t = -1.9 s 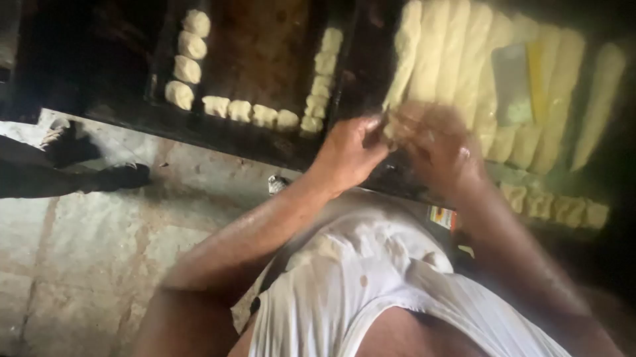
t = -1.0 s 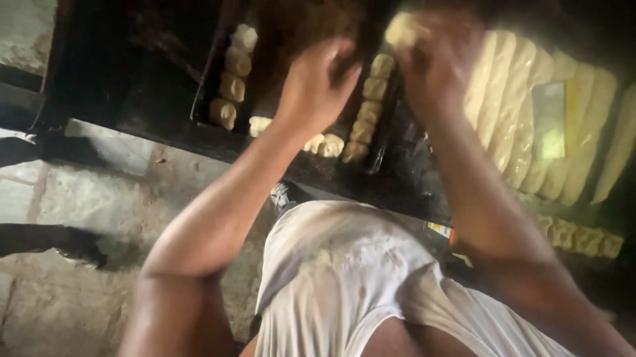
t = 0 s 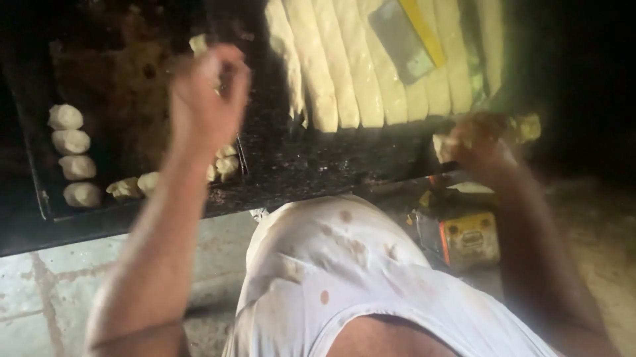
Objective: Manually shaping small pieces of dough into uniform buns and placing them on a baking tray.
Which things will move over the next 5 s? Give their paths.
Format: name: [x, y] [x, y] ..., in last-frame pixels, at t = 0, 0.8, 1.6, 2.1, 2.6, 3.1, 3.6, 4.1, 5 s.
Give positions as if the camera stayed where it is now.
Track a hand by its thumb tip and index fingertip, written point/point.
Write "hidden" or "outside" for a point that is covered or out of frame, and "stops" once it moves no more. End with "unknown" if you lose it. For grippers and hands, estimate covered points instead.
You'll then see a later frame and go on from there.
small dough piece: [446, 148] [182, 163] [239, 173] [253, 190] [245, 211] [234, 191] [231, 182] [214, 199] [139, 18]
left hand: [239, 67]/[237, 56] [251, 135]/[230, 110] [297, 130]/[311, 121] [317, 148]/[310, 146] [289, 161]/[277, 171] [290, 159]/[276, 148] [300, 149]/[303, 135] [280, 150]/[246, 116] [196, 54]/[167, 32]
right hand: [449, 143]/[457, 133] [316, 124]/[312, 117] [310, 148]/[301, 129] [322, 135]/[313, 120] [351, 171]/[350, 158] [310, 134]/[303, 122] [323, 158]/[321, 151] [305, 146]/[286, 128] [245, 1]/outside

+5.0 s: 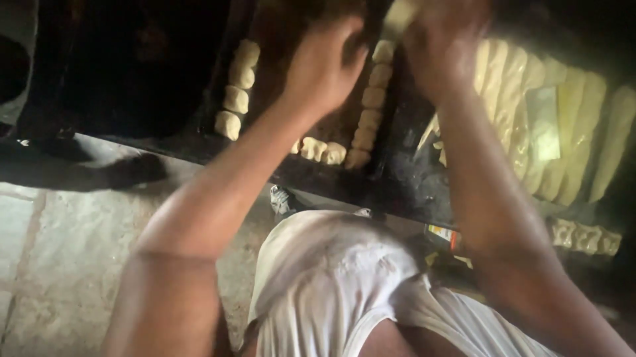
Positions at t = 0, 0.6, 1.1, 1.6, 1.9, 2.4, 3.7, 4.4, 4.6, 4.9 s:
small dough piece: [400, 15] [372, 18] [392, 26] [428, 41] stops
small dough piece: [563, 234] [563, 234] [546, 233] [532, 232] [473, 202] [471, 213] [453, 187] [489, 16] [432, 37] [432, 37]
left hand: [362, 53]/[351, 24] [374, 10]/[374, 6] [351, 3]/[349, 6] [410, 120]/[416, 109] [461, 213]/[452, 201] [454, 189]/[455, 174] [439, 182]/[408, 131] [379, 111]/[377, 81] [396, 48]/[391, 23] outside
right hand: [424, 33]/[427, 18] [486, 207]/[476, 182] [562, 194]/[567, 190] [515, 240]/[529, 234] [463, 204]/[457, 189] [457, 207]/[457, 200] [439, 177]/[447, 153] [489, 39]/[506, 22] [460, 42]/[459, 21] [461, 153]/[468, 134]

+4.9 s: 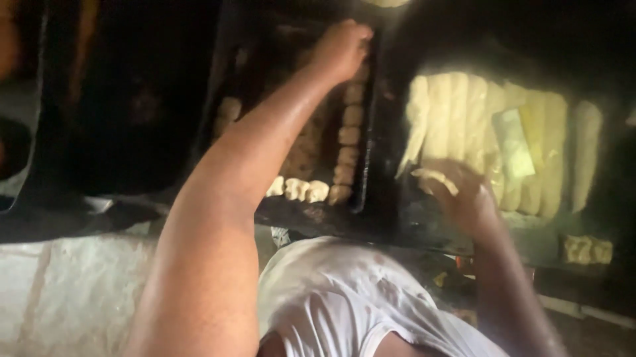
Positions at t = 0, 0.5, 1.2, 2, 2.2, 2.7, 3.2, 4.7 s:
small dough piece: [577, 249] [550, 252] [514, 256] [456, 227] [446, 229] [406, 221] [413, 219] [367, 217]
left hand: [366, 49]/[367, 36] [349, 43]/[350, 47] [447, 230]/[447, 204] [438, 219]/[439, 204] [435, 227]/[428, 211] [389, 213]/[373, 218] [413, 218]/[414, 202] [246, 199]/[235, 186]
right hand: [423, 182]/[427, 164] [530, 243]/[532, 239] [511, 254]/[518, 227] [442, 207]/[438, 196] [446, 214]/[445, 203] [441, 217]/[436, 216] [410, 219]/[422, 209] [401, 198]/[394, 184]

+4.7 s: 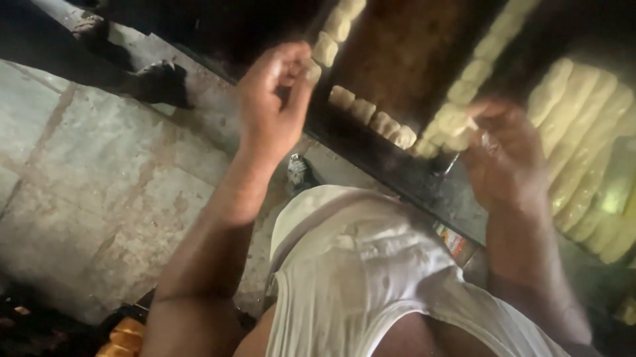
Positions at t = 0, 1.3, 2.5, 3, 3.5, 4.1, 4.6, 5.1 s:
small dough piece: [453, 121] hidden [315, 65] stops
small dough piece: [627, 311] [627, 311] [481, 175] [464, 168] [483, 162] [461, 165] [429, 179] [418, 119]
left hand: [307, 69]/[303, 47] [308, 89]/[311, 72] [460, 185]/[466, 167] [452, 157]/[456, 151] [472, 170]/[488, 138] [449, 170]/[445, 170] [420, 112]/[422, 72] [386, 100]/[397, 68]
right hand: [471, 132]/[470, 114] [374, 85]/[370, 68] [469, 180]/[470, 167] [454, 187]/[458, 175] [472, 171]/[489, 163] [473, 166]/[482, 164] [458, 181]/[451, 164] [425, 130]/[455, 117]

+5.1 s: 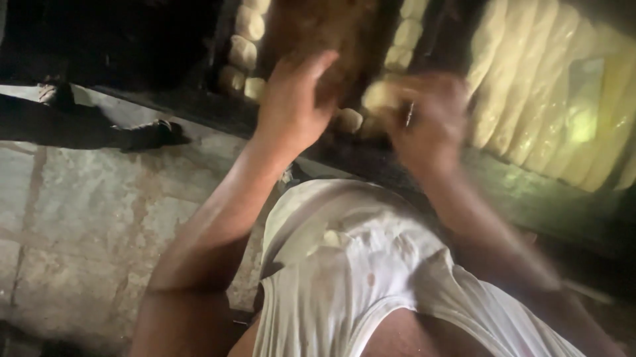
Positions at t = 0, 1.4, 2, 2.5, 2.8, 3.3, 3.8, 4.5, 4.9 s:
small dough piece: [381, 97] [386, 76] stops
long dough strip: [618, 124] [544, 118] [619, 199] [543, 175] [552, 185] [544, 183] [549, 178] [555, 176] [571, 178]
left hand: [333, 89]/[333, 53] [424, 116]/[426, 98] [487, 167]/[525, 155] [470, 167]/[460, 163] [497, 178]/[487, 176] [489, 172]/[475, 172] [486, 168]/[476, 171] [463, 164]/[468, 150] [462, 155]/[463, 148]
right hand: [386, 108]/[412, 87] [548, 29]/[547, 26] outside [548, 204]/[568, 192] [517, 198]/[547, 180] [504, 197]/[516, 183] [489, 191]/[506, 174] [459, 189]/[473, 170] [451, 186]/[470, 158]

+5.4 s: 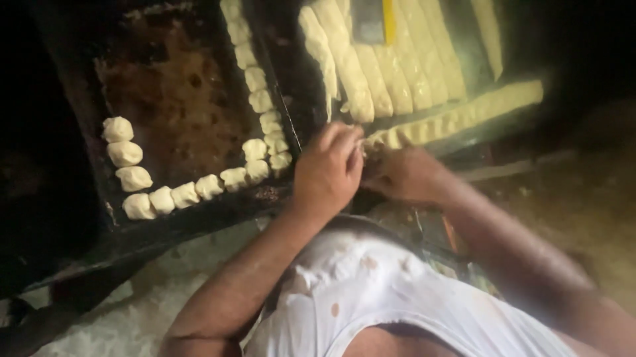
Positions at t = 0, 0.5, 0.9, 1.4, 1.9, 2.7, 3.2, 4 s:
dough scraper with yellow handle: [373, 17] [352, 8] [390, 140] [436, 130] [514, 116] [610, 79] [382, 47] [382, 47]
small dough piece: hidden hidden hidden hidden [352, 167] [352, 167] [352, 167] [315, 157]
left hand: [360, 150]/[359, 132] [364, 185]/[356, 146] [345, 163]/[341, 148] [331, 167]/[326, 155] [324, 169]/[321, 161] [323, 171]/[317, 162] [334, 177]/[324, 158] [312, 160]/[318, 146]
right hand: [368, 171]/[364, 150] outside [429, 122]/[433, 117] [465, 124]/[469, 124] [507, 114]/[516, 114] [602, 83]/[629, 75] [414, 76]/[415, 74] [360, 137]/[353, 126]

